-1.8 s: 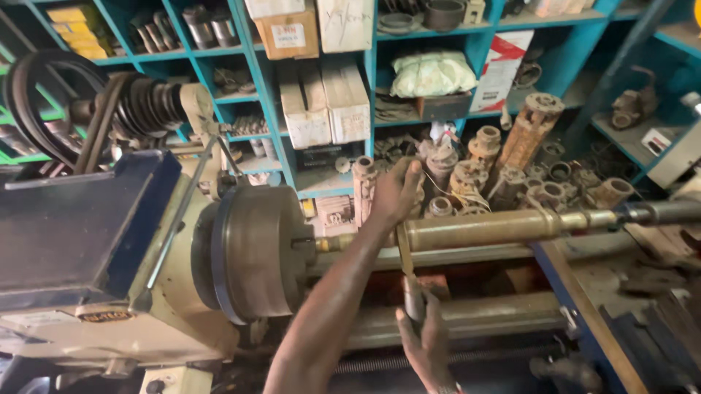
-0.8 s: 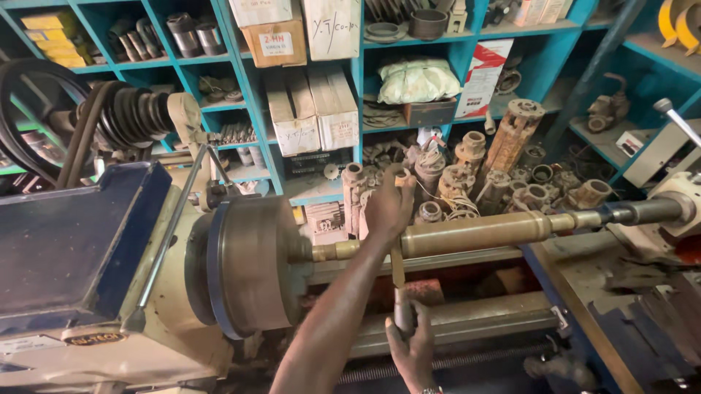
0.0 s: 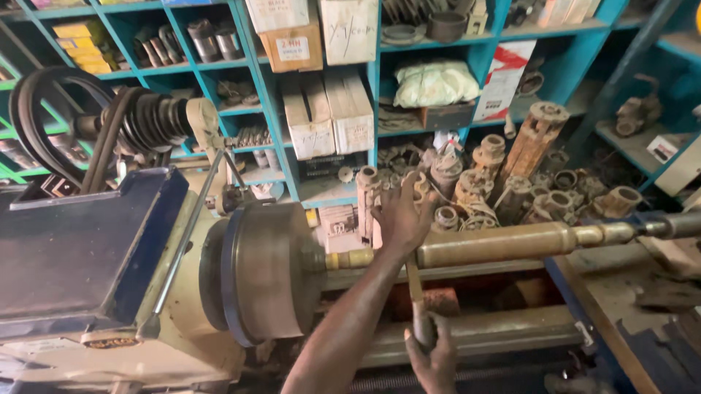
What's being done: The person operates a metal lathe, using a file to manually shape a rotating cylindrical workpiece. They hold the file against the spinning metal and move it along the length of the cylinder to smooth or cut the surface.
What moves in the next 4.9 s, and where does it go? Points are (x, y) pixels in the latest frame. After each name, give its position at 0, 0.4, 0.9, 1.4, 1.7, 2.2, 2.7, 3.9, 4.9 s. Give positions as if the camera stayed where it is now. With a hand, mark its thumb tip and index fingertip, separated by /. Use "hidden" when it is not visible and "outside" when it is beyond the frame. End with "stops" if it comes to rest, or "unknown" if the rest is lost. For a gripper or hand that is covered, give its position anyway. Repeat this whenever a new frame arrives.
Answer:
flat metal file with handle: (416, 290) (415, 275) (414, 279) (415, 282) (419, 273) (417, 275) (416, 262) (413, 284) (456, 300)
left hand: (434, 194)/(414, 169) (437, 185)/(415, 159) (435, 186)/(416, 165) (444, 188)/(423, 161) (446, 188)/(424, 160) (446, 187)/(422, 160) (412, 154)/(402, 143) (442, 201)/(421, 171) (454, 364)/(442, 344)
right hand: (404, 329)/(421, 315) (406, 319)/(421, 304) (407, 327)/(418, 313) (404, 324)/(422, 304) (409, 318)/(424, 304) (407, 317)/(421, 305) (410, 313)/(415, 301) (404, 324)/(416, 312) (464, 278)/(464, 258)

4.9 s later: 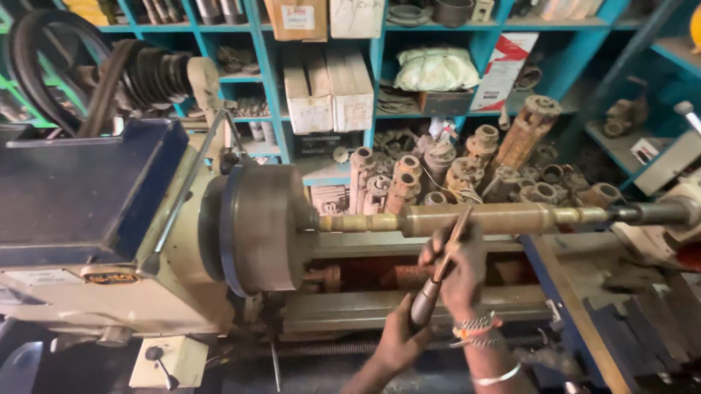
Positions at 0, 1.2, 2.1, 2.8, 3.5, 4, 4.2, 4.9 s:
flat metal file with handle: (441, 267) (403, 233) (404, 237) (399, 237) (401, 240) (400, 232) (399, 237) (377, 248)
left hand: (435, 328)/(425, 310) (405, 292)/(392, 287) (414, 292)/(393, 283) (411, 289)/(392, 275) (414, 290)/(391, 271) (405, 291)/(391, 280) (404, 287)/(391, 276) (383, 299)/(371, 303)
right hand: (450, 244)/(452, 227) (387, 166)/(383, 143) (384, 165)/(382, 149) (380, 161)/(379, 151) (381, 162)/(379, 150) (385, 163)/(384, 153) (384, 167)/(381, 158) (352, 187)/(349, 174)

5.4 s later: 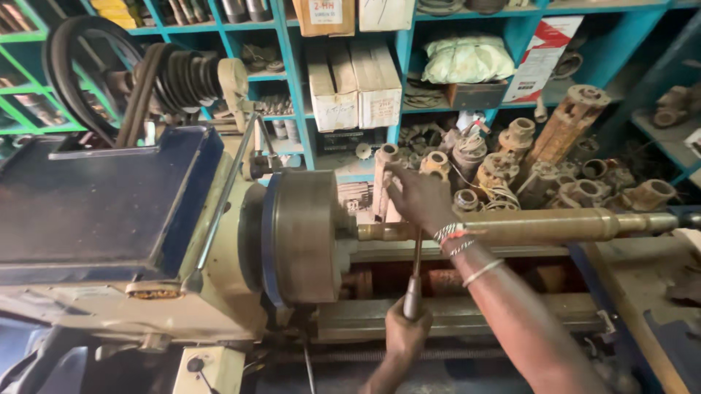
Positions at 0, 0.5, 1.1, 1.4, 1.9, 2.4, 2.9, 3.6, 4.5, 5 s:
flat metal file with handle: (417, 250) (413, 248) (418, 255) (416, 240) (416, 235) (415, 256) (418, 246) (414, 254) (418, 240) (413, 247)
left hand: (428, 308)/(421, 304) (420, 309)/(417, 307) (427, 302)/(417, 300) (422, 293)/(404, 288) (425, 299)/(408, 298) (423, 310)/(415, 305) (430, 294)/(403, 284) (428, 302)/(416, 292) (420, 313)/(415, 308) (430, 320)/(422, 317)
right hand: (391, 180)/(389, 167) (388, 179)/(387, 167) (396, 177)/(394, 165) (399, 165)/(399, 155) (401, 167)/(399, 154) (397, 183)/(395, 171) (406, 167)/(404, 159) (391, 176)/(390, 163) (405, 174)/(402, 158) (391, 168)/(389, 154)

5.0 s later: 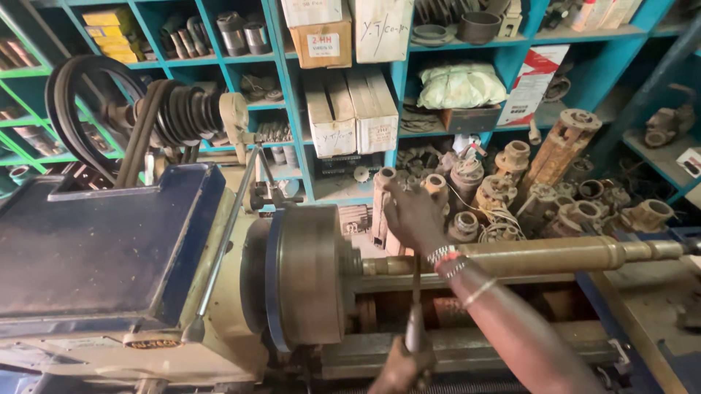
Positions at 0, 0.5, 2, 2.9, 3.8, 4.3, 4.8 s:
flat metal file with handle: (416, 276) (417, 280) (415, 272) (411, 262) (410, 292) (411, 271) (412, 257)
left hand: (437, 352)/(429, 349) (446, 355)/(438, 352) (432, 337)/(411, 320) (429, 335)/(406, 318) (421, 349)/(411, 327) (436, 350)/(430, 342) (420, 335)/(403, 323)
right hand: (390, 197)/(388, 183) (380, 206)/(379, 195) (391, 192)/(390, 182) (392, 188)/(392, 180) (389, 203)/(389, 193) (378, 198)/(384, 183) (399, 188)/(397, 176)

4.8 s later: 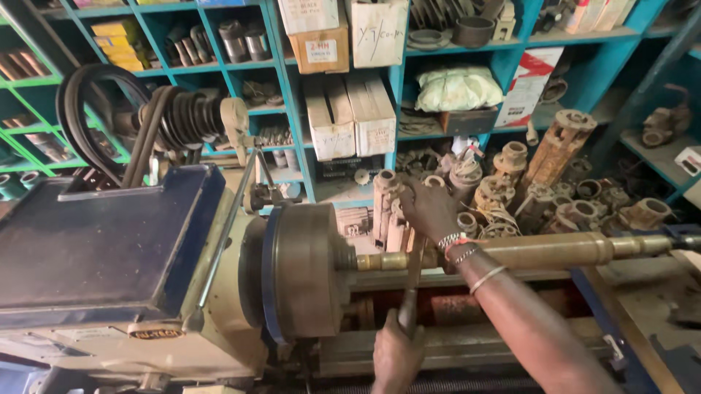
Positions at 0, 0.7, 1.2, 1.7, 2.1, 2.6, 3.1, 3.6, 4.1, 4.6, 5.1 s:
flat metal file with handle: (414, 266) (415, 270) (416, 292) (414, 290) (412, 288) (409, 285) (413, 301) (420, 277) (428, 303) (425, 285) (392, 301)
left hand: (423, 344)/(407, 332) (439, 344)/(406, 323) (428, 354)/(402, 327) (458, 365)/(446, 345) (460, 367)/(449, 349) (424, 359)/(410, 346) (439, 361)/(429, 355) (450, 363)/(441, 353) (453, 372)/(445, 367) (435, 358)/(424, 347) (415, 370)/(406, 363)
right hand: (400, 199)/(399, 187) (397, 194)/(396, 189) (390, 208)/(393, 210) (384, 212)/(387, 213) (390, 207)/(392, 207) (388, 211)/(391, 208) (376, 220)/(380, 211) (385, 207)/(387, 203) (394, 217)/(395, 206) (410, 206)/(408, 200) (366, 222)/(361, 219)

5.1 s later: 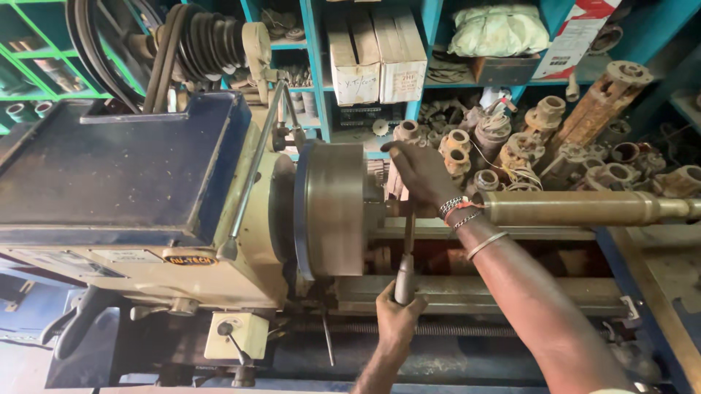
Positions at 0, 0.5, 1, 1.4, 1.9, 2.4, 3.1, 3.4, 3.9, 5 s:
flat metal file with handle: (409, 233) (411, 220) (410, 243) (404, 233) (407, 236) (407, 241) (411, 248) (407, 247) (407, 235) (402, 245)
left hand: (424, 298)/(416, 292) (420, 294)/(409, 287) (424, 300)/(412, 283) (420, 299)/(411, 290) (422, 304)/(408, 288) (420, 303)/(409, 287) (420, 302)/(400, 280) (420, 307)/(402, 285) (417, 311)/(401, 292) (409, 311)/(379, 291)
right hand: (390, 152)/(384, 149) (399, 147)/(399, 136) (395, 158)/(395, 147) (394, 158)/(394, 153) (393, 156)/(395, 150) (399, 166)/(396, 146) (403, 164)/(397, 147) (399, 180)/(393, 152) (405, 173)/(399, 155) (400, 175)/(394, 158)

